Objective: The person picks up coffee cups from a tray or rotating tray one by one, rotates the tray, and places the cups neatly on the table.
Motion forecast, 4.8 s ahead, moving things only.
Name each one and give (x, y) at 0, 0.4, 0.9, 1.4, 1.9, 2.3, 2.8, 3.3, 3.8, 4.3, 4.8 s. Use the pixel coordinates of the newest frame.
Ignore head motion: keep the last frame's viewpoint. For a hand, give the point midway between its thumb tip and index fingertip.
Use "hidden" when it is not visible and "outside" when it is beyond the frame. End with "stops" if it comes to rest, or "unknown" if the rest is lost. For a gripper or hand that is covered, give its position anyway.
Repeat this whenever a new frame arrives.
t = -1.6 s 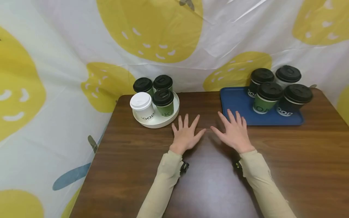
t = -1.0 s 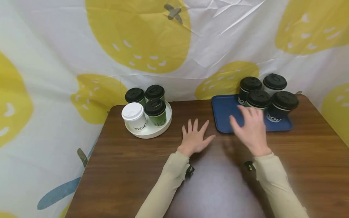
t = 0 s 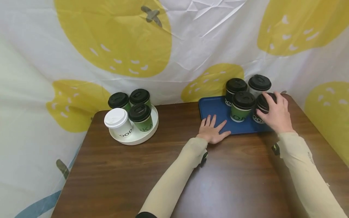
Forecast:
black paper coffee cup with black lid: (263, 108) (263, 109) (267, 112) (271, 114) (277, 118) (286, 122) (297, 127) (301, 130) (303, 131) (303, 132) (309, 132)
right hand: (251, 102) (251, 102) (254, 105) (259, 108) (264, 110) (274, 113) (283, 118) (287, 120) (292, 122) (291, 121) (258, 113)

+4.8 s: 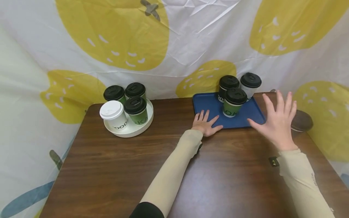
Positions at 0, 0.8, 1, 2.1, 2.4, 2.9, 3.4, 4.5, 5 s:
green paper coffee cup with black lid: (234, 103) (231, 103) (231, 103) (231, 103) (230, 102) (230, 103) (230, 102) (234, 106) (246, 110)
right hand: (248, 107) (221, 94) (221, 95) (221, 95) (221, 95) (221, 95) (221, 95) (224, 98) (235, 102)

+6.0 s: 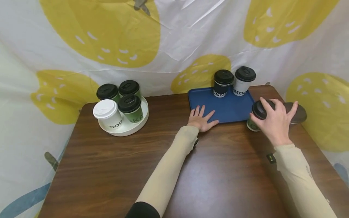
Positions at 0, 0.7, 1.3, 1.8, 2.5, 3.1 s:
green paper coffee cup with black lid: (258, 116) (259, 118) (260, 119) (261, 120) (267, 118) (267, 118)
right hand: (247, 106) (248, 109) (249, 111) (251, 110) (225, 96) (231, 80)

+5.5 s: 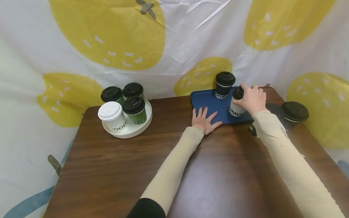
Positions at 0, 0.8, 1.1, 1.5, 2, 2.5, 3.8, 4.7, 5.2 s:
white paper coffee cup with black lid: (239, 102) (242, 115) (242, 118) (243, 119) stops
right hand: (230, 93) (231, 106) (232, 108) (232, 111) (231, 112) stops

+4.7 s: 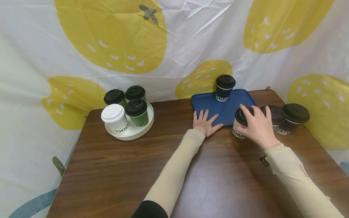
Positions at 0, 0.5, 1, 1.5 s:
right hand: (232, 116) (232, 116) (232, 116) (227, 103)

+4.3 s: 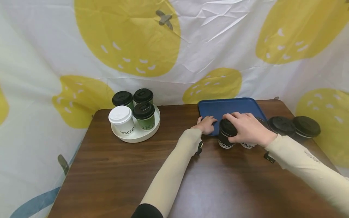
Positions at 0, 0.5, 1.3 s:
left hand: (209, 122) (209, 122) (199, 124)

